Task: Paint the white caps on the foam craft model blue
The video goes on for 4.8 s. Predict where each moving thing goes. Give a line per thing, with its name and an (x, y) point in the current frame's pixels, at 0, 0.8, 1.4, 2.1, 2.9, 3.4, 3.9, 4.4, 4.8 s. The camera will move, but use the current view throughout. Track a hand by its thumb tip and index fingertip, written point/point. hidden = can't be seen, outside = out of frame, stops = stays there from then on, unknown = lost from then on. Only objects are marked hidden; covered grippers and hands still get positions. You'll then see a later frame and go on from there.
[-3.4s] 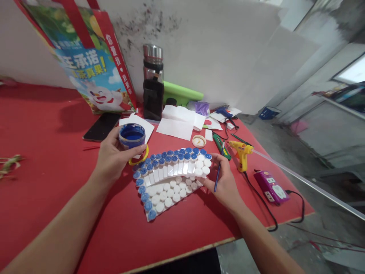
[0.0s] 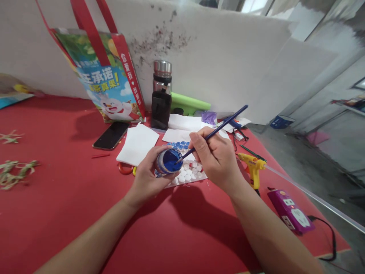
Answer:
blue paintbrush: (213, 133) (204, 136) (213, 133) (220, 129) (270, 133) (256, 133) stops
right hand: (188, 132)/(193, 153) (183, 135)/(190, 153) (191, 131)/(195, 150) (199, 127)/(201, 148) (257, 123)/(250, 139) (239, 125)/(236, 139) (239, 125)/(236, 139) stops

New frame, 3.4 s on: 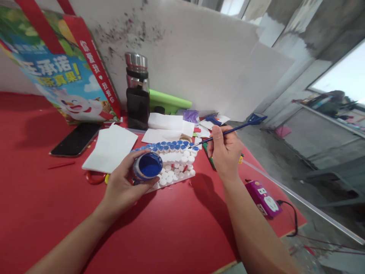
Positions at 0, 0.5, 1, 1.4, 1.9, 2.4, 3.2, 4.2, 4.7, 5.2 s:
right hand: (213, 124)/(213, 138) (214, 124)/(213, 138) (218, 124)/(216, 138) (216, 125)/(215, 138) (212, 126)/(212, 138) (212, 127)/(211, 138) (209, 131)/(207, 141) (215, 127)/(213, 141) stops

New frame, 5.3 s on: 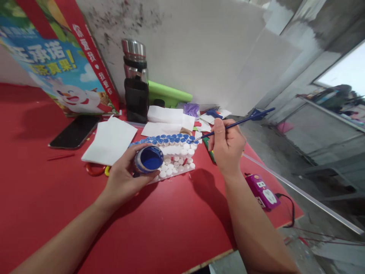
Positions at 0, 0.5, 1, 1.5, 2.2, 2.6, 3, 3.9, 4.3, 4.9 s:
blue paintbrush: (233, 125) (228, 126) (227, 126) (232, 125) (231, 125) (233, 125) (232, 124) (217, 103) (210, 104) (208, 105)
right hand: (216, 119)/(213, 132) (212, 121)/(210, 133) (210, 122)/(209, 134) (218, 118)/(215, 133) (217, 119)/(214, 132) (216, 120)/(213, 132) (216, 119)/(213, 131) (200, 100)/(205, 115) (194, 106)/(199, 119) (191, 106)/(198, 119)

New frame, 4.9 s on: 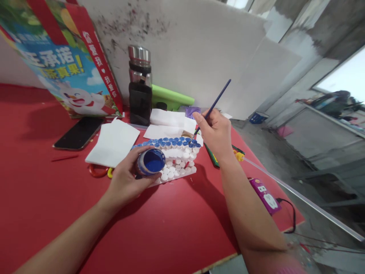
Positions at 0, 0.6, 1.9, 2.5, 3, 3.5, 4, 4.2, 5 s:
blue paintbrush: (211, 110) (213, 111) (215, 110) (216, 110) (214, 111) (215, 109) (210, 109) (211, 109) (218, 107)

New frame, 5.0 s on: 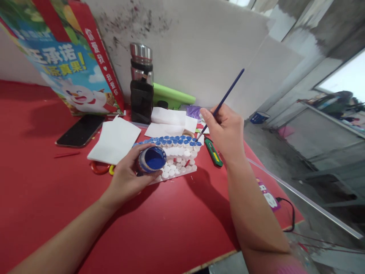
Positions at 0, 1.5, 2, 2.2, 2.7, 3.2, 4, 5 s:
blue paint jar: (153, 160) (137, 151) (130, 147) (128, 147) (128, 147) (126, 143) (119, 144) (128, 149)
blue paintbrush: (220, 106) (215, 147) (201, 142) (196, 142) (182, 142) (199, 136) (191, 147) (284, 86)
foam craft model with white and blue caps: (174, 157) (174, 157) (174, 157) (165, 177) (163, 178) (173, 160) (159, 153) (161, 155)
left hand: (162, 169)/(154, 146) (152, 159)/(137, 140) (147, 155)/(130, 137) (146, 155)/(129, 138) (147, 154)/(128, 136) (143, 152)/(125, 137) (138, 149)/(119, 134) (145, 155)/(128, 138)
right hand: (201, 109)/(207, 121) (203, 133)/(198, 137) (192, 136)/(187, 138) (189, 137)/(183, 139) (188, 138)/(178, 141) (203, 134)/(193, 134) (181, 140)/(181, 136) (259, 68)/(223, 98)

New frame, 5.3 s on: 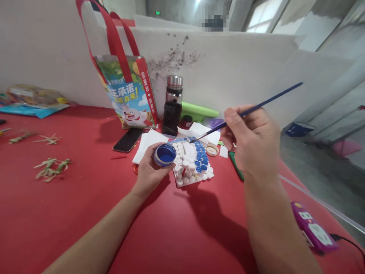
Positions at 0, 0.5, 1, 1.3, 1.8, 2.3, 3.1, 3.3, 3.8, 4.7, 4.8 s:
blue paintbrush: (246, 113) (203, 130) (199, 131) (196, 132) (207, 129) (203, 131) (219, 128) (217, 129) stops
right hand: (227, 105)/(227, 120) (183, 133)/(189, 144) (180, 134)/(187, 147) (178, 136)/(186, 147) (187, 130)/(195, 142) (184, 132)/(193, 144) (203, 124)/(211, 139) (201, 126)/(209, 141) (199, 126)/(207, 141) stops

